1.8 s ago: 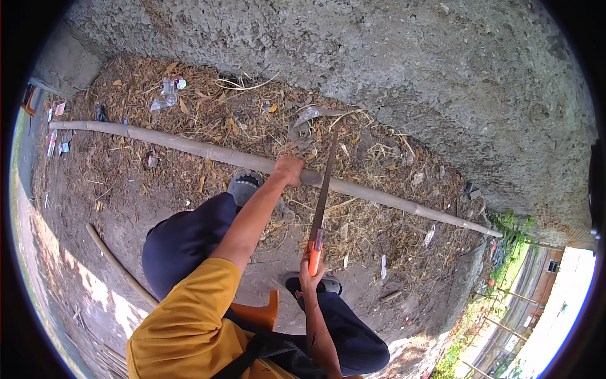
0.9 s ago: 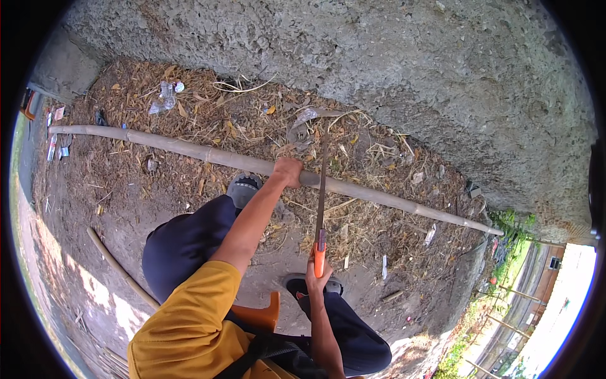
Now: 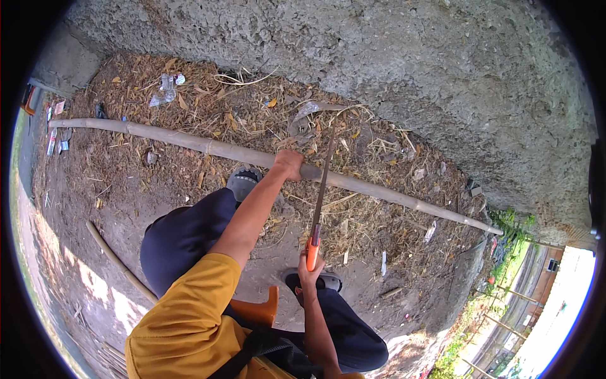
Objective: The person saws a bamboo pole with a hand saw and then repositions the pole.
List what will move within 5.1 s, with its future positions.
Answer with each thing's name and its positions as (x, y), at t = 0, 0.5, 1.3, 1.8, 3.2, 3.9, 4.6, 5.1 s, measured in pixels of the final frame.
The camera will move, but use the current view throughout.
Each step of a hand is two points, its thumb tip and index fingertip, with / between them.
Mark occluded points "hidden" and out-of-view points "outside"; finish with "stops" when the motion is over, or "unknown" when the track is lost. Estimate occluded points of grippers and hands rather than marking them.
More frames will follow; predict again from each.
hand saw with orange handle: (318, 208) (319, 209) (316, 204) (312, 217) (322, 207) (320, 196) (314, 215) (314, 217)
right hand: (302, 252)/(302, 254) (298, 256)/(298, 252) (301, 260)/(299, 257) (296, 270)/(297, 262) (302, 263)/(304, 255) (306, 255)/(305, 254) (299, 262)/(299, 260) (294, 252)/(297, 260)

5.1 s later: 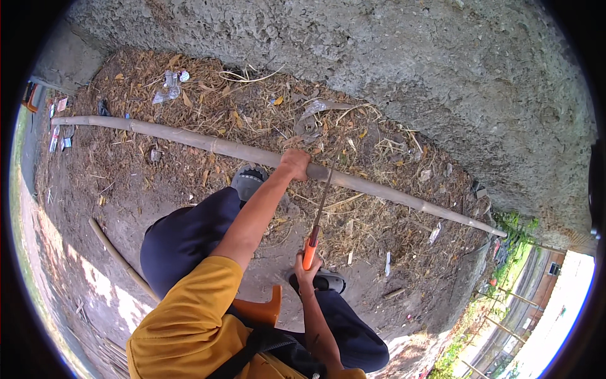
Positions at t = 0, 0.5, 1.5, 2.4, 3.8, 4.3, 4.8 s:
hand saw with orange handle: (318, 216) (329, 193) (316, 222) (317, 229) (321, 227) (326, 214) (326, 210)
right hand: (298, 251)/(301, 260) (306, 255)/(306, 251) (300, 275)/(301, 269) (301, 281)/(299, 282) (301, 281)/(303, 277) (312, 267)/(312, 274) (309, 264)/(310, 267)

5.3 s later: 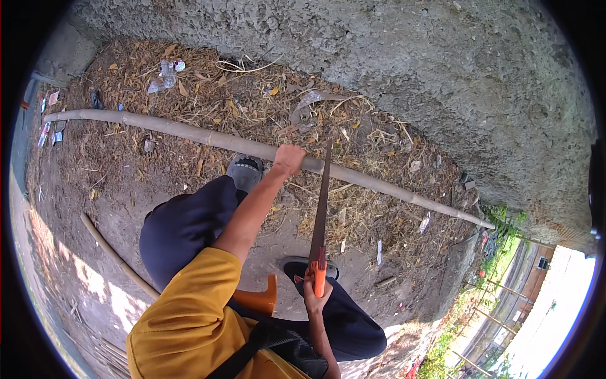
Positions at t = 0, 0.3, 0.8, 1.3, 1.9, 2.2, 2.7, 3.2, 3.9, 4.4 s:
hand saw with orange handle: (321, 216) (322, 220) (320, 222) (325, 199) (316, 214) (323, 185) (314, 208) (317, 199) (320, 208) (321, 201)
right hand: (309, 273)/(308, 277) (312, 277)/(310, 280) (310, 282)/(308, 279) (316, 252)/(314, 259) (299, 271)/(299, 277) (303, 236)/(304, 242) (295, 266)/(296, 270) (297, 248)/(297, 252) (305, 262)/(304, 262) (307, 254)/(306, 251)

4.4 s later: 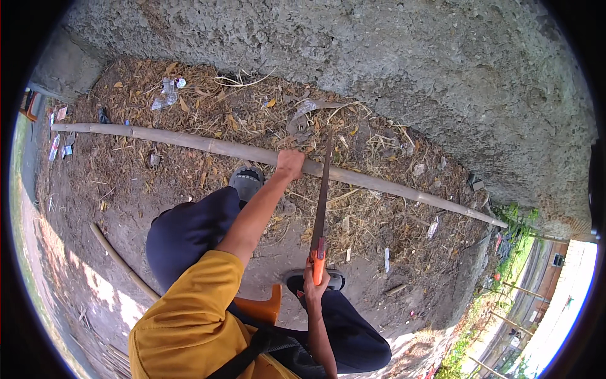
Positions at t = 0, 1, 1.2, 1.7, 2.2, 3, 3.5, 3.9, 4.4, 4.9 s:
hand saw with orange handle: (322, 208) (320, 206) (323, 205) (322, 203) (325, 203) (317, 227) (322, 206) stops
right hand: (309, 262)/(308, 259) (308, 257)/(308, 253) (309, 261)/(309, 256) (307, 258)/(307, 256) (312, 256)/(310, 254) (304, 280)/(304, 275) (309, 257)/(309, 253) stops

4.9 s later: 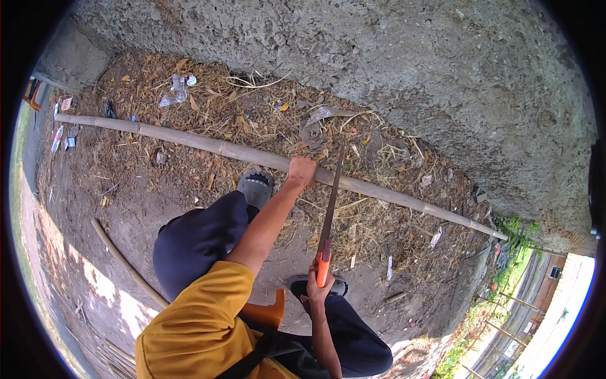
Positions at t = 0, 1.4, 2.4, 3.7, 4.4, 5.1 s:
hand saw with orange handle: (329, 216) (330, 215) (366, 256) (337, 289) stops
long bamboo pole: (286, 165) (287, 165) (270, 234) stops
left hand: (308, 175)/(310, 170) (309, 175)/(310, 169) (299, 216)/(307, 201) (292, 283)/(300, 272) stops
right hand: (313, 266)/(313, 260) (313, 266)/(313, 262) (362, 299)/(364, 302) (349, 301)/(348, 305) (347, 301)/(345, 297) (348, 301)/(346, 297)

